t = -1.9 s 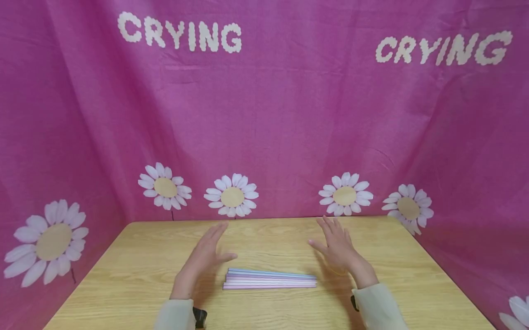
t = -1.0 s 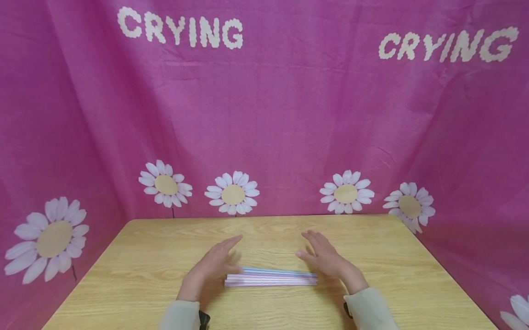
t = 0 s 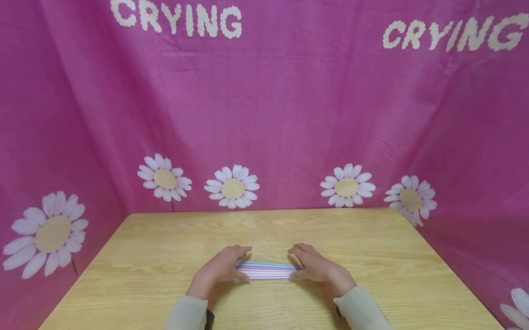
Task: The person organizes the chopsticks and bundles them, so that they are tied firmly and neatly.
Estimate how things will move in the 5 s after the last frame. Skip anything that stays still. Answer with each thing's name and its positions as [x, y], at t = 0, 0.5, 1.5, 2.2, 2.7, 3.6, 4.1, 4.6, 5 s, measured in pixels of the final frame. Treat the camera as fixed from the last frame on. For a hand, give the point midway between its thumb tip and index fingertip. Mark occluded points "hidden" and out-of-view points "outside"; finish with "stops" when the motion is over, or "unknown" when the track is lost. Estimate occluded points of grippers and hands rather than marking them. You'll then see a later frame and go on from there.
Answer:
left hand: [255, 260] [254, 267] [252, 270] stops
right hand: [292, 260] [293, 265] [296, 269] stops

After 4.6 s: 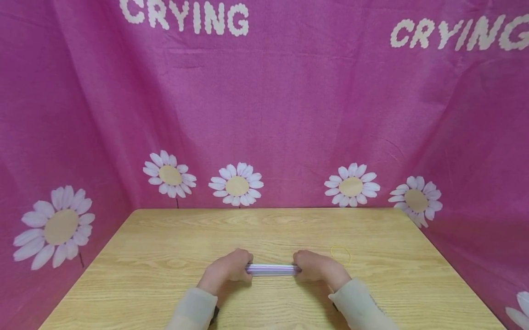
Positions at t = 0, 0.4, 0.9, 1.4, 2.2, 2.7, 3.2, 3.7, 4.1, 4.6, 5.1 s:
bunch of pastel chopsticks: [273, 270] [273, 270] [273, 270] [272, 267] [271, 262] [271, 256] [272, 251] [272, 246] [272, 243] stops
left hand: [252, 271] [253, 271] [254, 271] [256, 268] [253, 258] [253, 249] [253, 245] [253, 238] stops
right hand: [300, 269] [300, 270] [297, 269] [295, 265] [292, 260] [291, 255] [292, 250] [293, 243] [293, 241] stops

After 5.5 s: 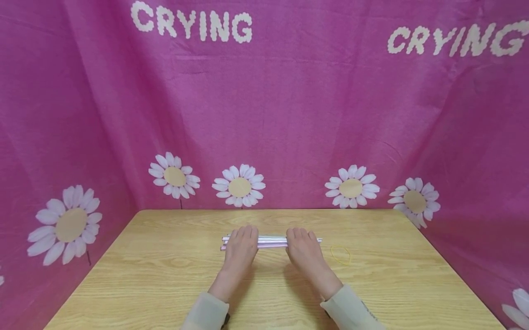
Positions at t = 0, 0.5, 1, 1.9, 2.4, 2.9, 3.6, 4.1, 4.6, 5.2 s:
right hand: [292, 239] [288, 227] [317, 204] [304, 210] [302, 212] [303, 211] [337, 224] [349, 248] [344, 243] [344, 242]

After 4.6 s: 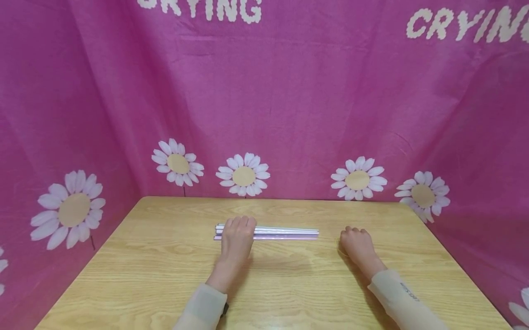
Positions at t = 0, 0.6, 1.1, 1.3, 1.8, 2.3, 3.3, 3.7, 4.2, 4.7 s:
yellow rubber band: hidden hidden hidden [350, 242] [351, 239] [334, 233] [300, 237] [294, 249] [287, 262] [284, 262]
right hand: [349, 237] [349, 236] [349, 235] [350, 239] [347, 232] [331, 222] [301, 235] [293, 270] [283, 303] [278, 293]

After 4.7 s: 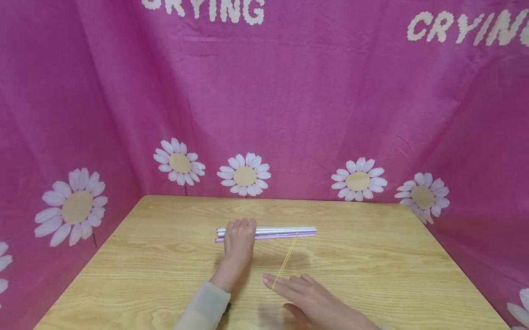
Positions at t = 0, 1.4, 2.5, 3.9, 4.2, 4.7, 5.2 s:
yellow rubber band: [285, 260] [305, 240] [319, 237] [288, 250] [287, 249] [298, 234] [297, 231]
right hand: [278, 291] [285, 260] [328, 217] [281, 283] [281, 279] [280, 252] [292, 232]

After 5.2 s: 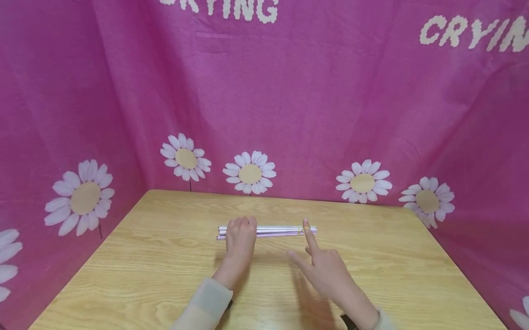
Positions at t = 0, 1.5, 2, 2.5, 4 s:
yellow rubber band: [303, 230] [314, 237] [306, 237] [299, 232] [305, 232]
left hand: [252, 224] [262, 220] [260, 221] [253, 223] [258, 226]
right hand: [298, 231] [330, 214] [308, 227] [298, 235] [317, 228]

